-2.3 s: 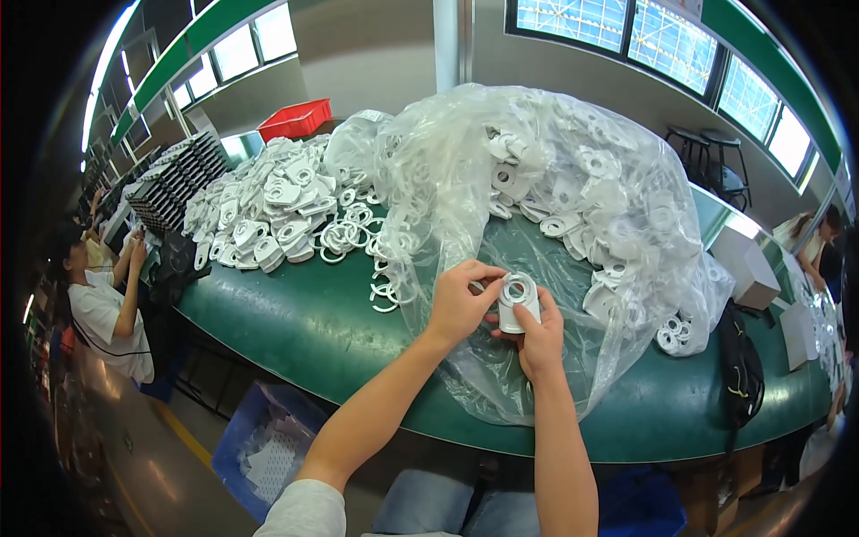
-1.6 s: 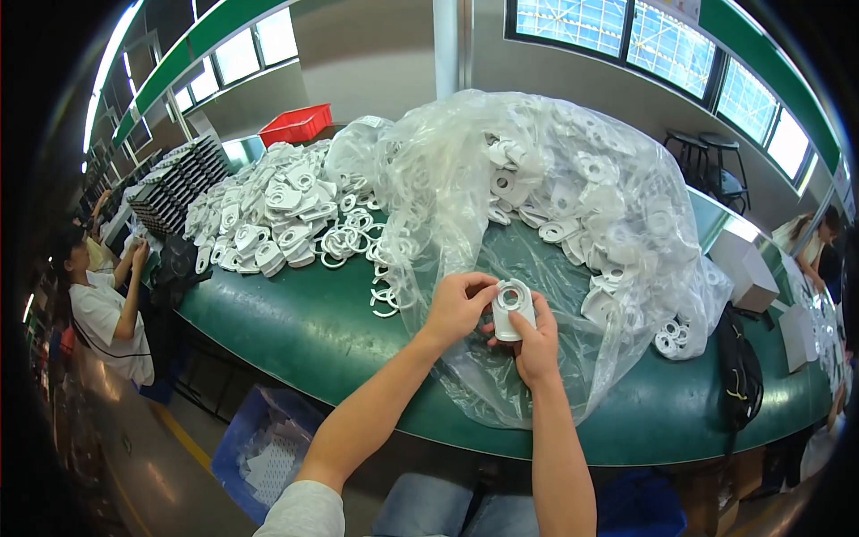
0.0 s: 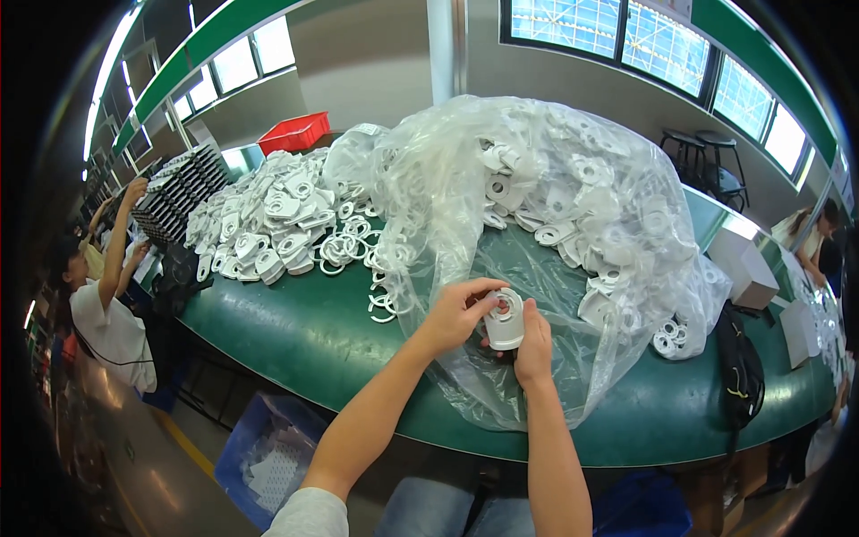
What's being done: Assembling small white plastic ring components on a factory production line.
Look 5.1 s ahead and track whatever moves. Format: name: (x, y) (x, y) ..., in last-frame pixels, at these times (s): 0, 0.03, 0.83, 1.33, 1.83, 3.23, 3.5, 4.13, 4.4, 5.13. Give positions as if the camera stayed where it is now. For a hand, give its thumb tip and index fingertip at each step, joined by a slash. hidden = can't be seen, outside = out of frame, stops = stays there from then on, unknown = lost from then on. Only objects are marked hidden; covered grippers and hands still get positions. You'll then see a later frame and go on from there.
white plastic housing: hidden hidden hidden hidden hidden (511, 301) (520, 305) (533, 308) (523, 310) (520, 311)
small white round insert: hidden hidden hidden hidden hidden hidden (646, 317) (526, 292) (516, 299) (513, 302)
left hand: (501, 310)/(506, 289) (500, 309)/(505, 286) (504, 317)/(514, 286) (230, 240)/(234, 235) (416, 253)/(422, 242) (651, 333)/(650, 326) (633, 328)/(642, 312) (493, 326)/(525, 303) (397, 301)/(408, 289) (360, 240)/(365, 243)
right hand: (535, 299)/(500, 308) (533, 299)/(499, 307) (542, 299)/(515, 304) (534, 301)/(511, 308) (528, 302)/(505, 311) (512, 307)/(517, 292) (528, 312)/(531, 293) (529, 302)/(533, 294) (530, 303)/(532, 298) (524, 303)/(524, 293)

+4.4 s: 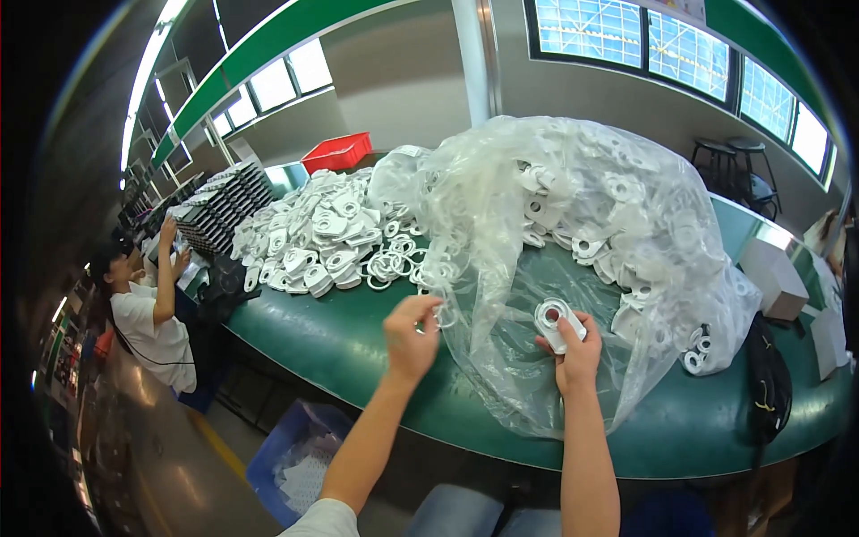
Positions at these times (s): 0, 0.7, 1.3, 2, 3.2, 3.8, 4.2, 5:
white plastic housing: (558, 325) (555, 325) (552, 325) (539, 330) (541, 330) (555, 321) (533, 323) (538, 326)
white C-shaped ring: hidden hidden (406, 276) (515, 307) (529, 320) (547, 311) (535, 311) (536, 314)
small white round insert: (552, 314) (548, 316) (546, 317) (534, 321) (530, 321) (548, 312) (535, 314) (536, 315)
left hand: (439, 315)/(449, 304) (404, 257)/(409, 260) (403, 265)/(405, 262) (515, 292)/(517, 290) (529, 305)/(524, 302) (532, 316)/(535, 308) (522, 306)/(526, 300) (521, 310)/(526, 305)
right hand: (564, 318)/(566, 313) (559, 317)/(559, 309) (557, 318)/(556, 308) (557, 316)/(546, 309) (539, 328)/(539, 310) (557, 321)/(559, 306) (531, 331)/(537, 320) (540, 323)/(537, 311)

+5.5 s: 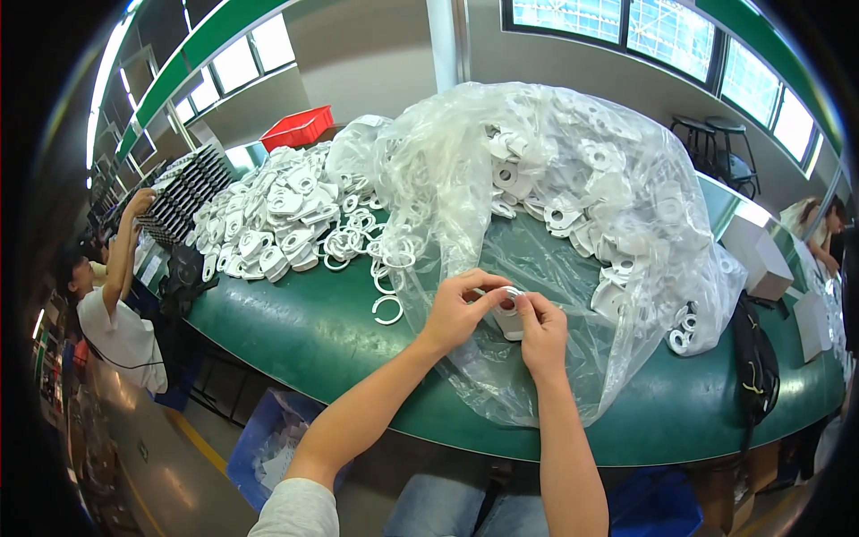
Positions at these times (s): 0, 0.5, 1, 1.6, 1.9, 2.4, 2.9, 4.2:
white plastic housing: (510, 313) (507, 324) (506, 312) (509, 310) (478, 292) (484, 320) (494, 317) hidden
white C-shaped ring: (509, 295) (505, 311) (500, 300) (505, 300) (467, 278) (485, 304) (494, 305) hidden
small white round insert: (507, 303) (505, 314) (500, 301) (505, 301) (467, 280) (484, 307) (494, 306) hidden
left hand: (503, 293)/(508, 284) (503, 300)/(502, 295) (496, 297)/(503, 279) (501, 317)/(509, 281) (457, 299)/(457, 265) (469, 310)/(470, 291) (484, 327)/(485, 305) (205, 237)/(190, 237)
right hand: (521, 296)/(509, 300) (521, 297)/(512, 317) (510, 314)/(505, 296) (509, 318)/(509, 291) (532, 303)/(525, 290) (493, 329)/(484, 309) (499, 328)/(496, 310) (504, 301)/(490, 307)

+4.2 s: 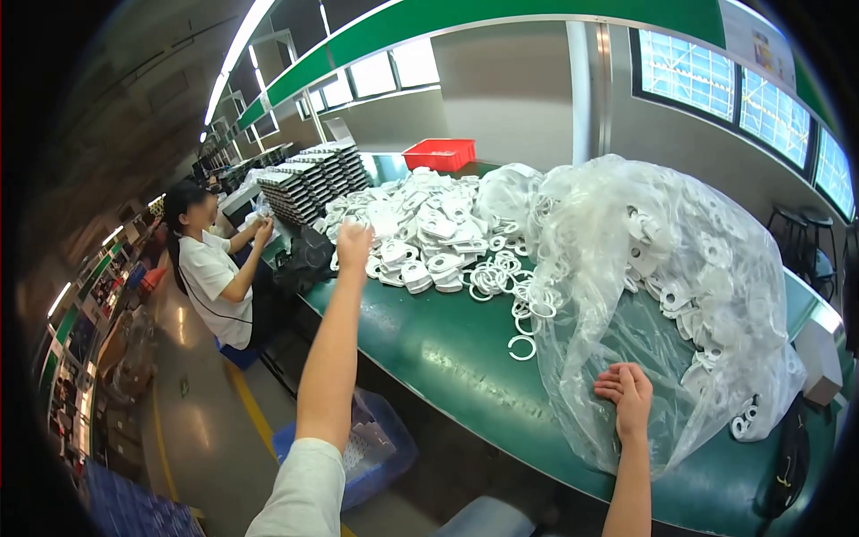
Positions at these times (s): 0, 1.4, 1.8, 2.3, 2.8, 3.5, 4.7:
large clear bag of white parts: (651, 285) (651, 285) (651, 285) (656, 299) stops
left hand: (354, 230)/(336, 225) (653, 348)/(661, 334) (656, 337)/(660, 316) (645, 233)/(641, 223) (668, 198)/(659, 180) (667, 314)/(662, 290) (610, 279)/(622, 264)
right hand: (617, 362)/(604, 364) (619, 371)/(609, 366) (602, 375)/(599, 363) (596, 389)/(588, 385) (594, 398)/(589, 396) (591, 388)/(583, 386) (594, 387)/(587, 381)

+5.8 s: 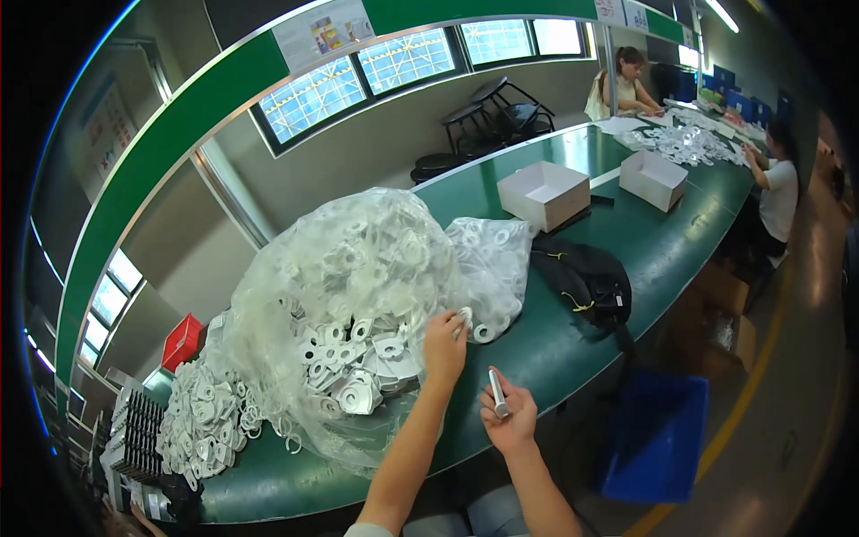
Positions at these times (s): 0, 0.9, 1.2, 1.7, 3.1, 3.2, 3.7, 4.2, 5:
white plastic housing: (498, 393) (443, 483) (393, 495) (366, 486) (380, 494) (382, 493) (385, 471) (381, 437) (377, 447)
white C-shaped ring: (293, 444) (293, 444) (293, 444) (310, 482) (368, 486) (371, 485) (375, 463) (373, 429) (367, 438)
small white round insert: (464, 318) (428, 473) (388, 486) (362, 477) (374, 487) (376, 486) (379, 463) (376, 430) (373, 435)
left hand: (469, 335)/(467, 328) (445, 503)/(427, 477) (310, 466)/(304, 461) (303, 476)/(307, 475) (360, 486)/(358, 476) (363, 493)/(361, 481) (367, 468)/(363, 454) (367, 435)/(364, 422) (367, 440)/(366, 432)
right hand: (516, 382)/(493, 371) (442, 465)/(427, 457) (386, 487)/(378, 481) (360, 475)/(356, 472) (378, 497)/(365, 471) (380, 496)/(369, 467) (385, 471)/(376, 456) (378, 440)/(369, 423) (375, 433)/(372, 440)

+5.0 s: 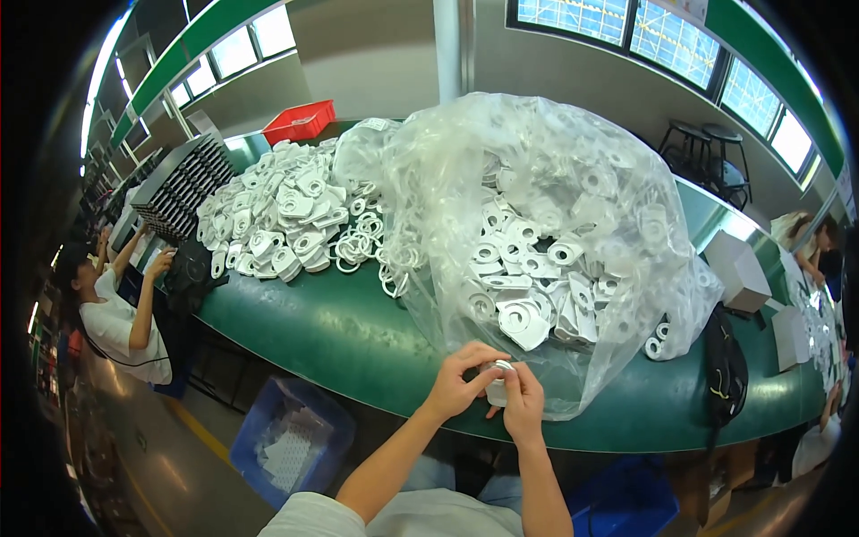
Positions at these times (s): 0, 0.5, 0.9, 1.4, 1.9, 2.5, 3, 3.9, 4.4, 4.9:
white plastic housing: (499, 383) (498, 376) (500, 375) (509, 374) (505, 373) (311, 274) hidden hidden hidden hidden
white plastic housing: hidden hidden hidden hidden hidden hidden hidden (617, 424) (596, 403) (565, 390)
white C-shaped ring: (499, 368) (496, 367) (497, 363) (509, 363) (504, 362) (301, 264) hidden hidden hidden hidden
small white round insert: (501, 365) (496, 367) (497, 364) (509, 364) (504, 363) (301, 264) hidden hidden hidden hidden
small white round insert: hidden hidden hidden hidden hidden hidden hidden hidden (625, 367) (585, 379)
left hand: (493, 368)/(500, 360) (499, 377)/(503, 350) (484, 355)/(493, 344) (495, 377)/(503, 348) (495, 377)/(498, 356) (295, 276)/(298, 278) (461, 305)/(467, 289) (639, 338)/(642, 335) (614, 370)/(631, 367) (558, 404)/(580, 390)
right hand: (511, 368)/(497, 371) (521, 361)/(497, 369) (500, 377)/(491, 362) (510, 381)/(505, 360) (507, 379)/(500, 364) (538, 367)/(512, 365) (518, 380)/(500, 386) (617, 430)/(619, 411) (598, 410)/(602, 390) (557, 387)/(559, 368)

